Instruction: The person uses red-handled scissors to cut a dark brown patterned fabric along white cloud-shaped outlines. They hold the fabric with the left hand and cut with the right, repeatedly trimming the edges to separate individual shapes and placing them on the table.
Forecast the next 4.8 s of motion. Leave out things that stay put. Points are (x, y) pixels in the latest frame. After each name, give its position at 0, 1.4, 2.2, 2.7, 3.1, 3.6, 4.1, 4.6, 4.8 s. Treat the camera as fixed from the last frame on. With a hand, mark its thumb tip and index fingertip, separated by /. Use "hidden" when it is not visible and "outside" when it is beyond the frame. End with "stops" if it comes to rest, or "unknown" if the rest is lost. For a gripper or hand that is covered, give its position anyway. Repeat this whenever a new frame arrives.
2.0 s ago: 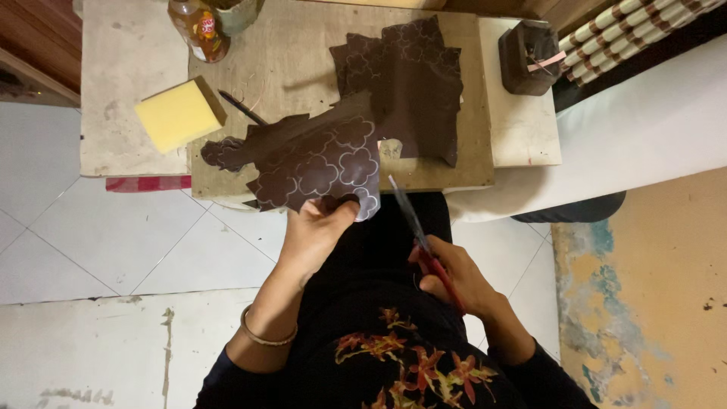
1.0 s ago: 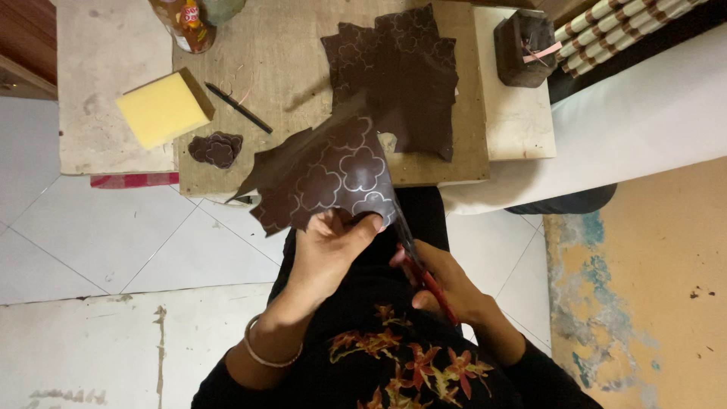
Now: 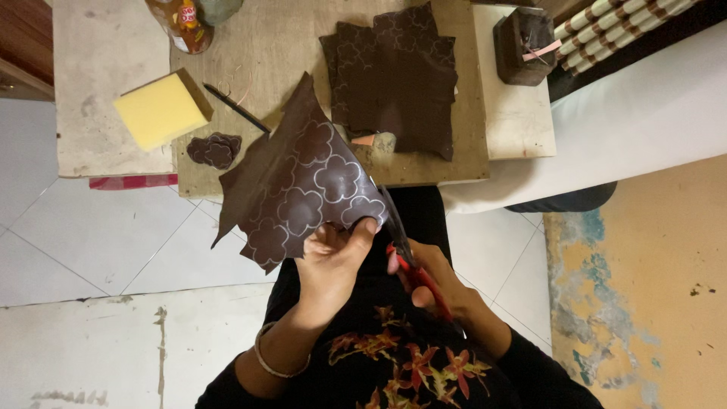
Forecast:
red-handled scissors: (406, 254) (409, 258) (417, 259) (416, 258) (420, 260) (419, 258) (431, 263) (442, 262) (442, 261)
brown fabric sheet with white outlines: (304, 182) (306, 178) (299, 170) (309, 169) (311, 166) (317, 165) (329, 162) (344, 161) (347, 159)
left hand: (373, 224)/(371, 225) (372, 221)/(370, 218) (370, 220)/(369, 231) (376, 225)/(378, 224) (378, 226)/(375, 244) (382, 228)/(381, 217) (380, 237)/(382, 230) (379, 243)/(378, 238) (382, 237)/(378, 236)
right hand: (428, 298)/(396, 270) (435, 297)/(405, 277) (445, 305)/(408, 275) (446, 304)/(411, 278) (452, 302)/(423, 282) (451, 303)/(423, 281) (460, 310)/(433, 282) (466, 311)/(457, 280) (464, 311)/(456, 276)

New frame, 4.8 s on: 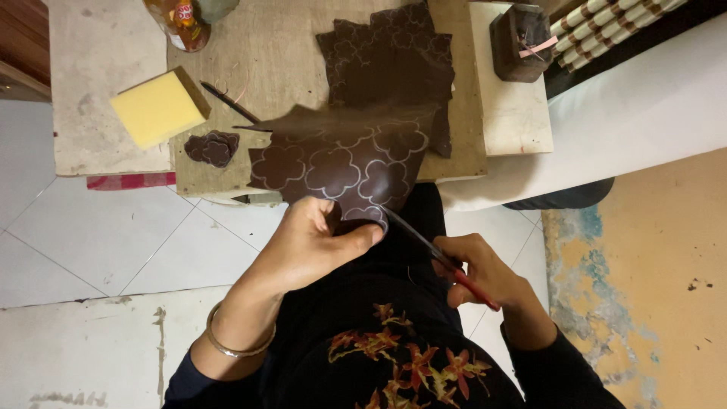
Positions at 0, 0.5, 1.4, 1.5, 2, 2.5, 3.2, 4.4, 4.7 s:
red-handled scissors: (441, 257) (450, 255) (456, 255) (457, 255) (452, 255) (441, 252) (432, 248) (428, 232) (413, 233)
brown fabric sheet with white outlines: (344, 156) (350, 157) (361, 158) (362, 159) (364, 160) (365, 153) (364, 156) (380, 151) (365, 146)
left hand: (380, 233)/(377, 232) (375, 240)/(372, 234) (372, 240)/(370, 231) (374, 240)/(372, 231) (369, 238)/(370, 222) (373, 238)/(373, 227) (373, 236)/(380, 218) (391, 197)/(386, 180) (385, 176)/(370, 154)
right hand: (463, 306)/(455, 272) (480, 300)/(458, 277) (480, 300)/(461, 276) (477, 299)/(462, 277) (485, 297)/(456, 280) (470, 291)/(443, 276) (461, 292)/(446, 272) (445, 274)/(433, 257) (414, 271)/(411, 256)

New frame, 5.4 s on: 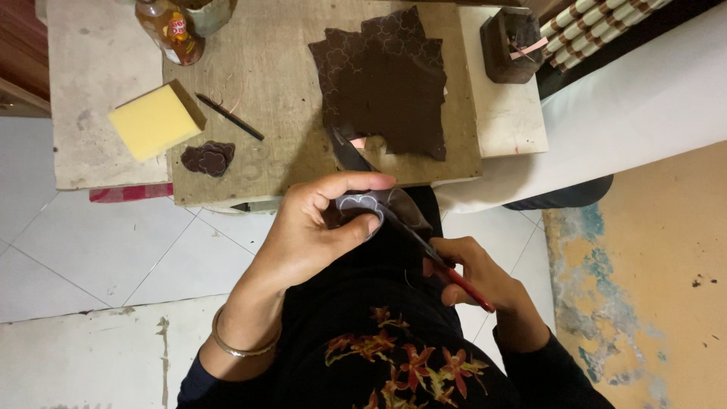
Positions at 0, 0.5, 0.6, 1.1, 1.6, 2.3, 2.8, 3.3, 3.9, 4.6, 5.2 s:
red-handled scissors: (435, 257) (432, 258) (432, 258) (429, 260) (419, 256) (417, 249) (425, 244) (431, 244) (425, 238) (430, 208) (428, 190)
brown fabric sheet with white outlines: (392, 198) (391, 197) (391, 197) (395, 197) (396, 189) (399, 188) (401, 192) (400, 193) (395, 190) (337, 71) (326, 94)
small brown flower-shaped fabric cutout: hidden hidden hidden hidden hidden hidden hidden hidden hidden (329, 107) (379, 190)
left hand: (375, 222)/(389, 186) (376, 221)/(390, 185) (379, 222)/(390, 183) (376, 223)/(389, 183) (382, 217)/(384, 171) (379, 213)/(383, 166) (378, 221)/(391, 173) (370, 222)/(391, 178) (367, 215)/(390, 175) (350, 105)/(329, 59) (380, 187)/(376, 176)
right hand: (457, 302)/(436, 276) (449, 303)/(429, 274) (446, 302)/(430, 275) (448, 305)/(438, 281) (443, 301)/(418, 282) (442, 289)/(414, 275) (451, 287)/(432, 272) (456, 282)/(449, 269) (444, 273)/(437, 265) (432, 232)/(430, 238) (401, 219)/(403, 212)

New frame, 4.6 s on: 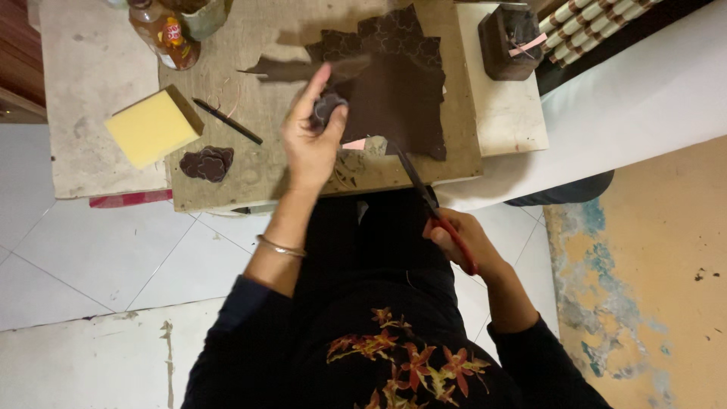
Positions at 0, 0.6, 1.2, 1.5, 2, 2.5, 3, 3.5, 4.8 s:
red-handled scissors: (432, 208) (429, 190) (441, 186) (415, 229) (398, 242) (398, 245) (399, 248) (398, 250) (401, 244)
brown fabric sheet with white outlines: (335, 73) (323, 95) stops
small brown flower-shaped fabric cutout: (327, 109) (380, 192) (385, 205) (366, 203) (365, 210) (366, 215) (367, 220) (363, 221) (348, 211)
left hand: (349, 107)/(326, 61) (381, 188)/(377, 178) (386, 213)/(382, 195) (374, 209)/(369, 193) (372, 212)/(363, 210) (373, 218)/(365, 214) (374, 222)/(367, 220) (370, 224)/(360, 217) (352, 211)/(355, 209)
right hand: (433, 233)/(432, 238) (402, 220)/(404, 213) (419, 215)/(409, 210) (398, 261)/(390, 239) (407, 297)/(381, 253) (418, 298)/(385, 262) (426, 302)/(388, 270) (428, 303)/(397, 277) (408, 283)/(392, 261)

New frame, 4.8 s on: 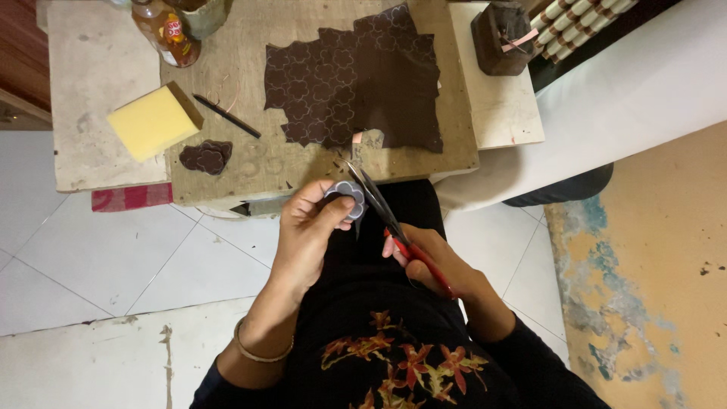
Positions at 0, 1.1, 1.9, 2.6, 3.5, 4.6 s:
red-handled scissors: (399, 233) (399, 238) (400, 241) (400, 239) (409, 228) (446, 189)
small brown flower-shaped fabric cutout: (345, 200) (357, 216) (358, 217) (360, 217) (335, 192) (416, 209)
left hand: (349, 200)/(352, 197) (363, 213)/(363, 220) (363, 215)/(365, 218) (364, 214)/(366, 216) (316, 179)/(352, 166) (608, 393)/(642, 387)
right hand: (405, 269)/(390, 252) (436, 280)/(397, 265) (433, 283)/(407, 272) (429, 283)/(407, 271) (414, 261)/(406, 254) (425, 214)/(430, 229)

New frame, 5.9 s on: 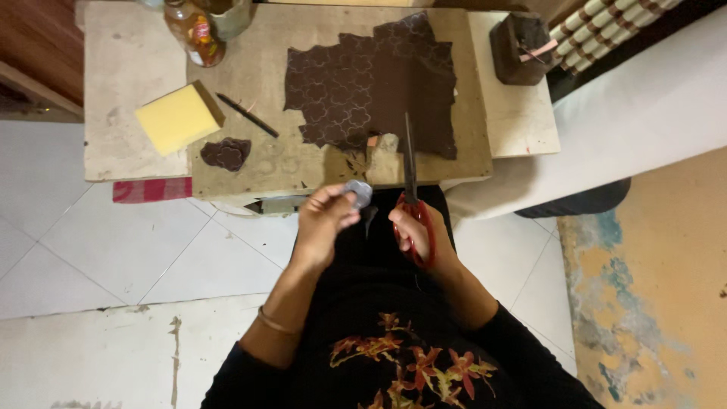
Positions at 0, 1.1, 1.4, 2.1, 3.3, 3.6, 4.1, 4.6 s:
red-handled scissors: (411, 199) (394, 208) (394, 207) (388, 205) (419, 197) (437, 174) (481, 158) (459, 182)
brown fabric sheet with white outlines: (336, 91) (336, 91) (336, 91) (336, 91) (348, 149) (377, 147) (417, 169) (344, 139)
small brown flower-shaped fabric cutout: (358, 194) (300, 164) (282, 156) hidden hidden hidden hidden hidden
left hand: (352, 193)/(354, 187) (301, 168)/(296, 157) (278, 155)/(274, 152) (282, 127)/(275, 107) (357, 180)/(335, 160) (372, 177)/(367, 157) (410, 236)/(397, 194) (361, 211)/(371, 178)
right hand: (394, 211)/(400, 223) (386, 209)/(380, 224) (385, 209)/(380, 223) (379, 204)/(372, 219) (413, 182)/(395, 199) (417, 180)/(422, 170) (444, 176)/(440, 164) (418, 205)/(416, 204)

